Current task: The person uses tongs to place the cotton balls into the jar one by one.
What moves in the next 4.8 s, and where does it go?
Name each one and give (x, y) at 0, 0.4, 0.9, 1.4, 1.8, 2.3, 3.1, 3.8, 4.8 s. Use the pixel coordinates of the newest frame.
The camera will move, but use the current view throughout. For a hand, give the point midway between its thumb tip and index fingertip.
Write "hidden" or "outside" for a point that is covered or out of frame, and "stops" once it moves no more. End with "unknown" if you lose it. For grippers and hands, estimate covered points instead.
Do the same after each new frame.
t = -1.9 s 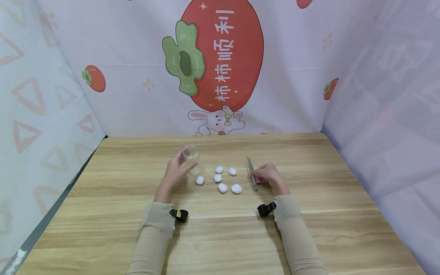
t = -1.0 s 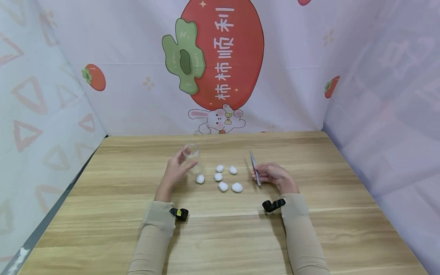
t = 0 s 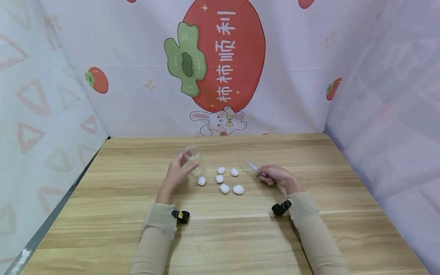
metal tweezers: (256, 170) (257, 173) (254, 175) (252, 177) (251, 177) (248, 177) (247, 178) (248, 172) (244, 165)
white cotton ball: (234, 172) (234, 172) (234, 172) (234, 172) (234, 172) (231, 171) (232, 170) (232, 165) (228, 158)
right hand: (258, 173) (259, 178) (258, 180) (257, 181) (256, 182) (251, 182) (251, 181) (251, 178) (249, 171)

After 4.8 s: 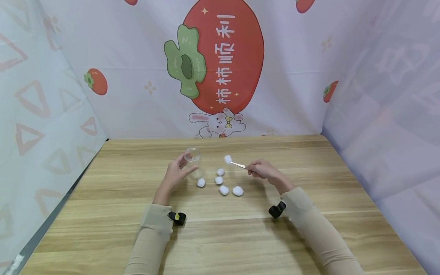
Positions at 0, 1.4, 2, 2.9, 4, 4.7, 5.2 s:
metal tweezers: (243, 167) (235, 160) (230, 158) (219, 156) (210, 158) stops
white cotton ball: (228, 159) (218, 153) (212, 150) (201, 149) (194, 151) (191, 155) (193, 174)
right hand: (248, 172) (240, 166) (234, 163) (223, 162) (216, 163) stops

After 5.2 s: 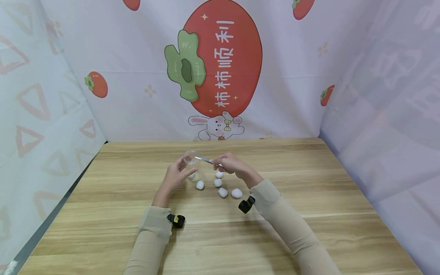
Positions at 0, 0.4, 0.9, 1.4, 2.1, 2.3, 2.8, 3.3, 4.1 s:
metal tweezers: (208, 160) (210, 161) (212, 166) (213, 171) (214, 176) (214, 177) (215, 180) stops
right hand: (213, 167) (215, 168) (216, 173) (218, 177) (218, 182) (218, 183) (219, 186) stops

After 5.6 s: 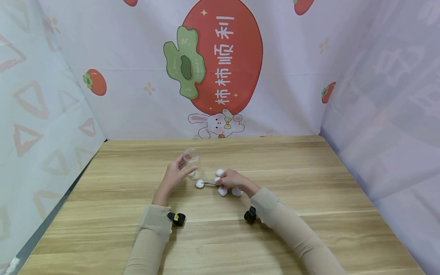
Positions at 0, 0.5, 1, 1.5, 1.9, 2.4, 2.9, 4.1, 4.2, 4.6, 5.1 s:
clear plastic jar: (192, 163) (193, 163) (193, 163) (195, 164) (199, 166) (201, 168) stops
metal tweezers: (214, 183) (215, 182) (218, 179) (221, 172) (224, 168) (225, 163) (222, 161) (218, 160) (218, 160) (220, 160) (224, 160)
white cotton ball: (192, 175) (192, 175) (192, 175) (193, 176) (197, 178) stops
white cotton ball: (199, 183) (200, 182) (203, 177) (205, 169) (208, 164) (208, 159) (206, 156) (202, 160) (203, 163) (207, 175) (207, 175)
left hand: (193, 161) (193, 161) (192, 161) (195, 162) (200, 165) stops
right hand: (218, 186) (219, 186) (223, 183) (227, 177) (230, 173) (231, 169) (228, 166) (223, 166) (223, 166) (224, 166) (229, 167)

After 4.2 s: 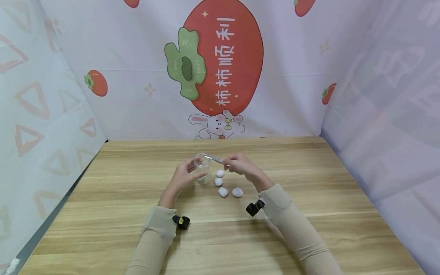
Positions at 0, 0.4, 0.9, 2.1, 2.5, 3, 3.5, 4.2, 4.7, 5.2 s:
metal tweezers: (219, 160) (220, 161) (224, 161) (232, 166) (234, 168) (236, 171) (236, 174) (235, 176) (234, 176) (232, 178)
white cotton ball: (203, 164) (207, 176) stops
right hand: (224, 167) (225, 167) (229, 168) (236, 173) (238, 175) (239, 176) (239, 179) (238, 181) stops

